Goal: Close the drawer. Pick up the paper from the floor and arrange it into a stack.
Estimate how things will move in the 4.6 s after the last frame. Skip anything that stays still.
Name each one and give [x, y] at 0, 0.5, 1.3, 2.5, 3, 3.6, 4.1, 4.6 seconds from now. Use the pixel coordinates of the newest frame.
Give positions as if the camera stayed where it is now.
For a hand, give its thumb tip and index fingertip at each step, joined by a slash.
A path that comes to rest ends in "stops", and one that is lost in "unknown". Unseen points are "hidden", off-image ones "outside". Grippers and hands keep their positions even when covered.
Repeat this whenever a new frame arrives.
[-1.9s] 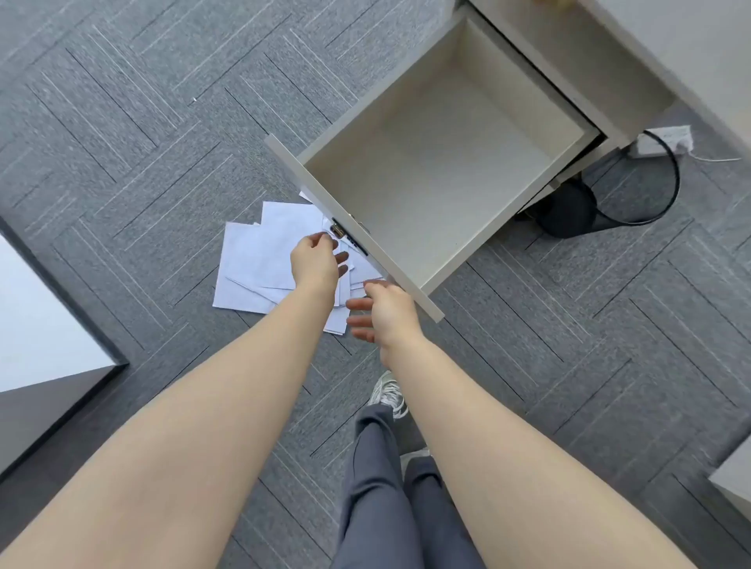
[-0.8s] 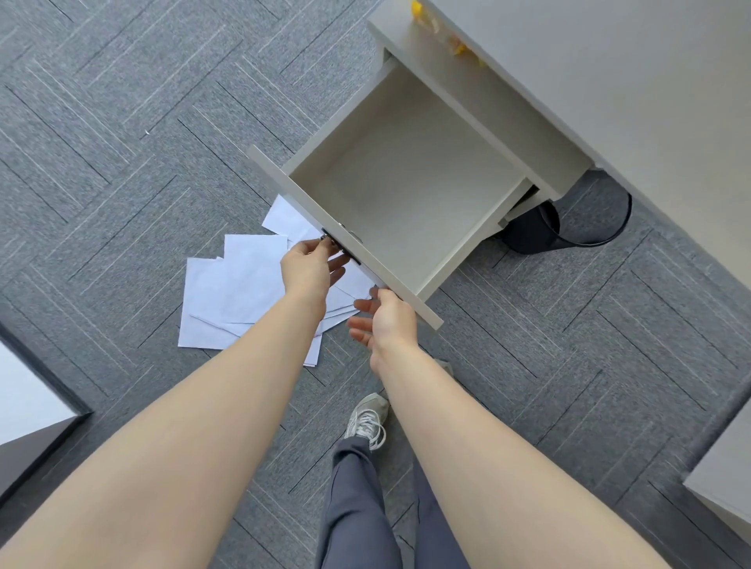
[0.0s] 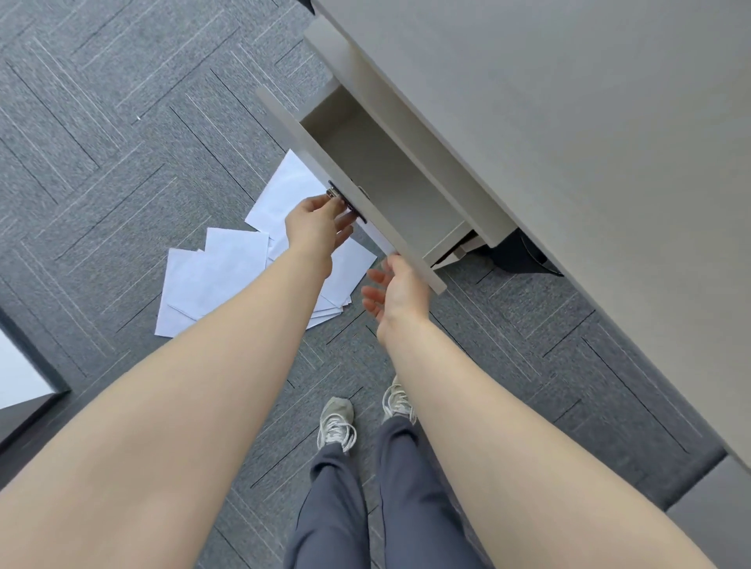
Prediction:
beige cabinet drawer: [370, 182] [382, 168] [389, 164] [393, 164] [393, 164] [393, 164] [393, 164] hidden
small metal lock knob: [332, 194] [360, 168] [380, 149] [381, 148] [379, 151] [380, 153] [380, 153] hidden
left hand: [339, 198]/[335, 199] [366, 176]/[363, 175] [386, 159]/[382, 157] [364, 161]/[368, 165] [378, 151]/[372, 166] [244, 247]/[257, 254] [146, 336]/[164, 338] [180, 353]/[191, 353]
right hand: [388, 259]/[380, 262] [418, 233]/[407, 238] [444, 224]/[430, 217] [439, 223]/[425, 216] [432, 219]/[421, 214] [296, 243]/[285, 237] [187, 318]/[185, 311] [215, 326]/[213, 319]

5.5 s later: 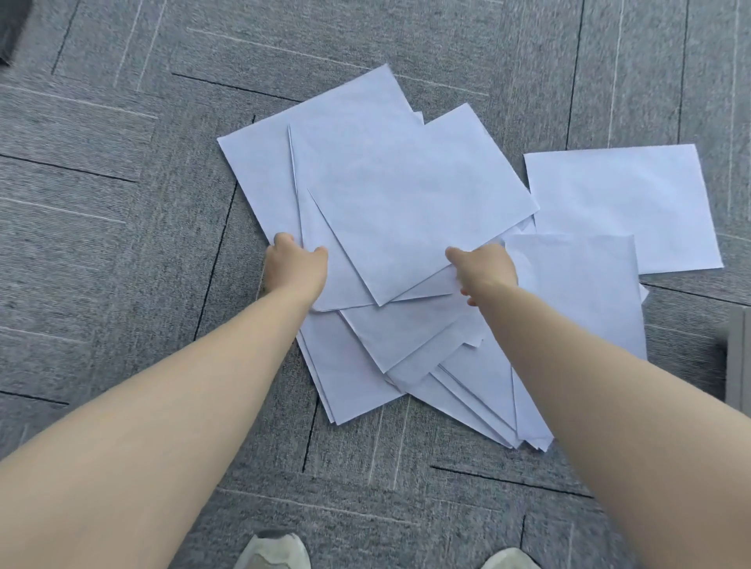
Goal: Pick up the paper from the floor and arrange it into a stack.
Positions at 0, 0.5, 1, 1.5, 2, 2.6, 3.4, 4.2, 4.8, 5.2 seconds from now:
stack of white paper: [393, 217] [396, 212] [397, 207] [396, 220] [392, 241] [395, 240] [382, 243] [353, 239] [311, 234] [313, 232]
few white paper sheets: [581, 305] [581, 305] [581, 305] [581, 305] [581, 305] [581, 305] [567, 343] [473, 289] [480, 268] [558, 248]
left hand: [317, 247]/[292, 241] [324, 249]/[302, 244] [331, 252]/[323, 252] [325, 270]/[328, 260] [321, 249]/[330, 255] [350, 278]/[348, 268] [348, 277]/[350, 263] [320, 275]/[323, 261] [289, 274]/[284, 259] [284, 273]/[284, 258]
right hand: [451, 251]/[463, 269] [445, 258]/[460, 266] [457, 255]/[466, 255] [459, 248]/[464, 247] [468, 262]/[454, 265] [562, 292]/[604, 277] [603, 329]/[613, 330] [495, 289]/[509, 286] [544, 275]/[543, 291] [623, 261]/[630, 262]

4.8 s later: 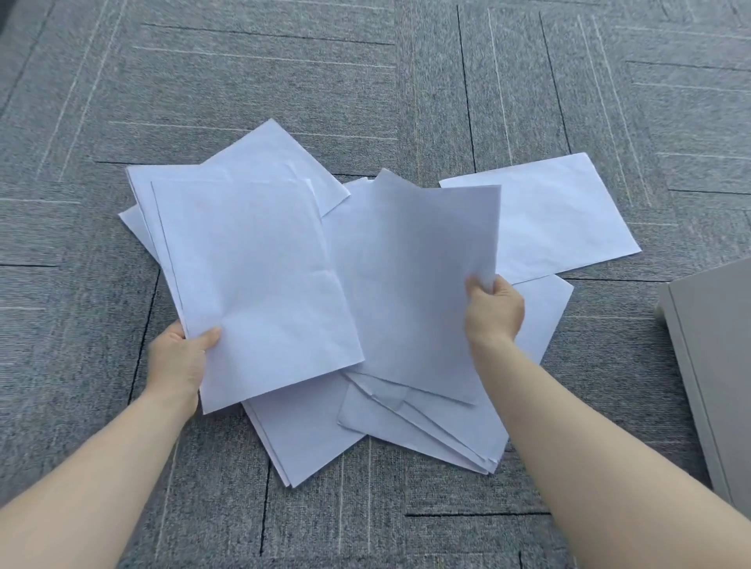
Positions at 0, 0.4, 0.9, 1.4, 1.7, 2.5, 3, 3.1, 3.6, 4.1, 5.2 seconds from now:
stack of white paper: [252, 287] [253, 285] [272, 296] [308, 297] [347, 303] [310, 299] [306, 304] [308, 306] [306, 308] [283, 307] [288, 318]
few white paper sheets: [413, 287] [479, 255] [503, 230] [396, 290] [378, 298] hidden hidden hidden hidden hidden hidden
few white paper sheets: [446, 405] [446, 405] [446, 405] [446, 405] [446, 405] [446, 405] [446, 405] [446, 405] [479, 362] [488, 357] [433, 291]
left hand: [221, 328]/[215, 314] [215, 328]/[213, 313] [220, 332]/[227, 314] [258, 327]/[270, 317] [278, 313]/[286, 315] [273, 337]/[264, 317] [268, 339]/[255, 316] [269, 342]/[257, 320] [267, 344]/[256, 322] [248, 343]/[233, 321] [276, 347]/[268, 325]
right hand: [473, 282]/[473, 297] [536, 255]/[540, 254] [560, 229]/[564, 221] [455, 268]/[452, 262] [425, 278]/[420, 275] [505, 306]/[532, 296] [520, 333]/[559, 340] [512, 332]/[558, 340] [496, 329]/[520, 336] [521, 319]/[515, 309] [495, 266]/[472, 254]

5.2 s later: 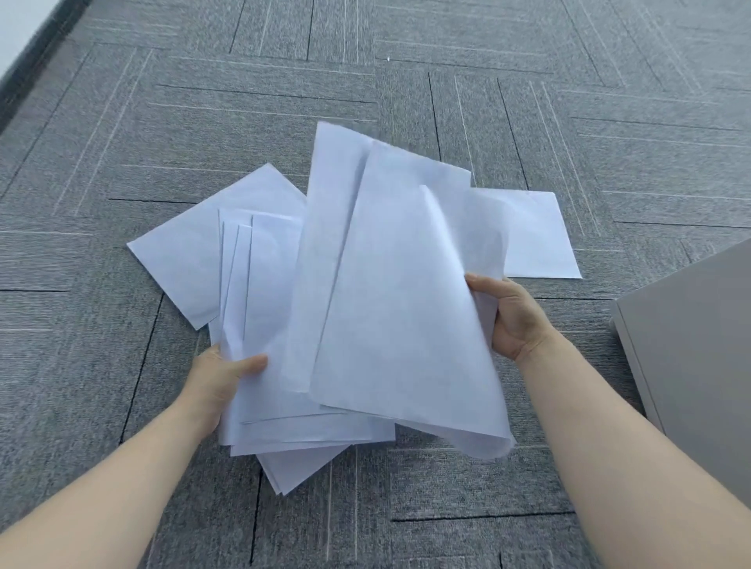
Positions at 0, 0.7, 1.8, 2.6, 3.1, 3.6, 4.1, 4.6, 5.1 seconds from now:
stack of white paper: [282, 334] [264, 350] [318, 333] [217, 332] [217, 329] [227, 334] [228, 336] [252, 343] [278, 340]
few white paper sheets: [399, 287] [358, 292] [320, 323] hidden hidden hidden hidden hidden hidden
few white paper sheets: [404, 285] [404, 285] [404, 285] [338, 298] [349, 327] [347, 326] [347, 305] [424, 248] [424, 214]
left hand: [270, 360]/[263, 341] [258, 364]/[264, 352] [266, 371]/[267, 356] [177, 381]/[179, 366] [180, 379]/[180, 363] [188, 381]/[190, 364] [189, 381]/[189, 364] [214, 377]/[213, 365] [237, 373]/[237, 357]
right hand: [460, 281]/[444, 274] [424, 273]/[416, 265] [380, 296]/[387, 295] [404, 304]/[406, 304] [411, 328]/[415, 324] [387, 337]/[403, 325] [410, 311]/[413, 321] [501, 280]/[494, 289] [500, 268]/[493, 272]

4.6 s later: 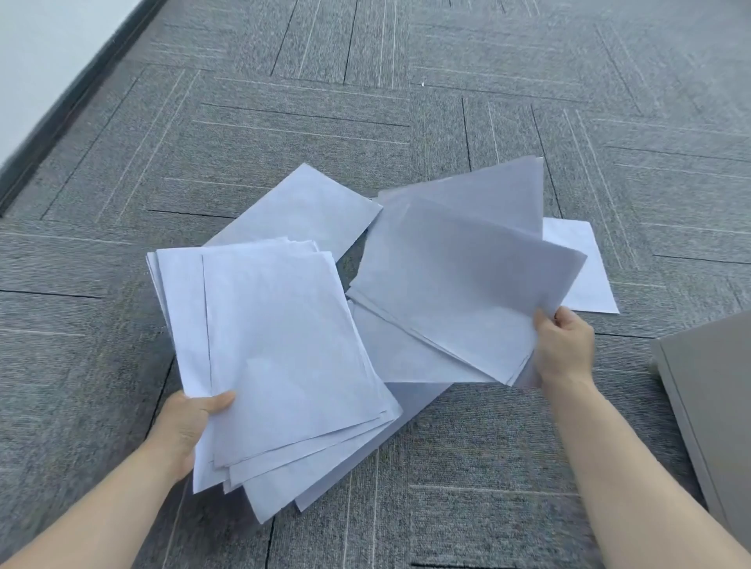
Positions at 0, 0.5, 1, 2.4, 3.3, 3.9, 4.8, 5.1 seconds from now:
stack of white paper: [276, 361] [302, 359] [328, 375] [348, 384] [339, 363] [339, 339] [263, 349] [252, 352]
few white paper sheets: [464, 279] [463, 246] [375, 337] [387, 316] [392, 344] [361, 323] hidden hidden
white paper sheet: [583, 264] [583, 264] [583, 264] [583, 264] [583, 264] [583, 264] [583, 264] [524, 257]
left hand: [236, 395]/[236, 382] [259, 392]/[259, 375] [288, 393]/[284, 382] [278, 413]/[282, 395] [274, 363]/[279, 371] [287, 352]/[289, 357] [229, 387]/[231, 375] [217, 391]/[220, 377]
right hand: [536, 312]/[528, 322] [536, 300]/[529, 305] [459, 345]/[447, 349] [464, 313]/[463, 306] [464, 350]/[462, 335] [387, 374]/[392, 362] [454, 299]/[470, 286] [465, 288]/[479, 273]

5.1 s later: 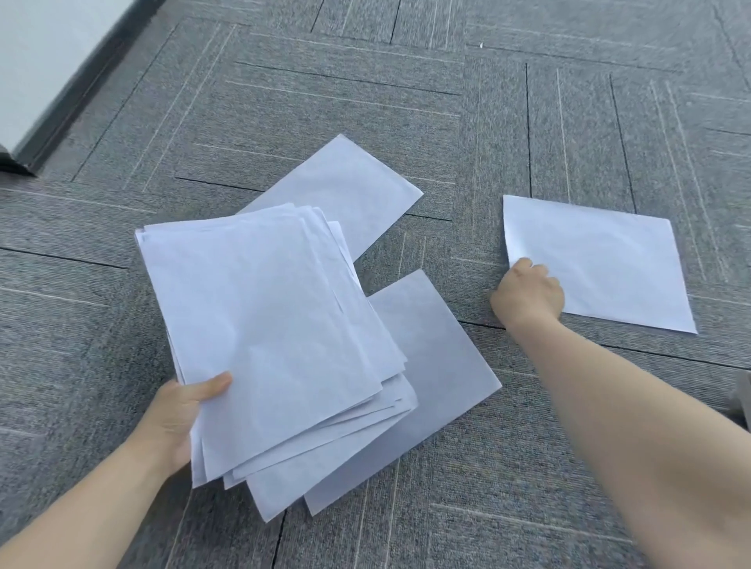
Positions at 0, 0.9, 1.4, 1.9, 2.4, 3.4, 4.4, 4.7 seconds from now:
stack of white paper: [272, 340] [213, 327] [198, 345] [190, 359] [189, 354] [245, 335] [273, 357] [242, 357]
white paper sheet: [596, 263] [402, 340] [404, 348] [404, 348] [404, 348] [404, 348] [403, 336] [446, 338]
white paper sheet: [338, 194] [338, 194] [338, 194] [299, 220] [309, 210] [394, 331] [398, 316] [432, 327]
white paper sheet: [422, 375] [422, 375] [422, 375] [422, 375] [422, 375] [422, 375] [403, 393] [422, 408]
left hand: [233, 380]/[238, 363] [178, 373]/[196, 356] [164, 393]/[173, 380] [148, 408]/[154, 396] [143, 404]/[150, 391] [210, 380]/[219, 367] [226, 393]/[230, 380] [199, 393]/[200, 380]
right hand: [512, 288]/[529, 272] [373, 442]/[359, 442] [383, 338]/[375, 327] [303, 307]/[313, 298] [332, 280]/[315, 280] [444, 354]/[507, 329] [443, 319]/[480, 272] [503, 306]/[500, 288]

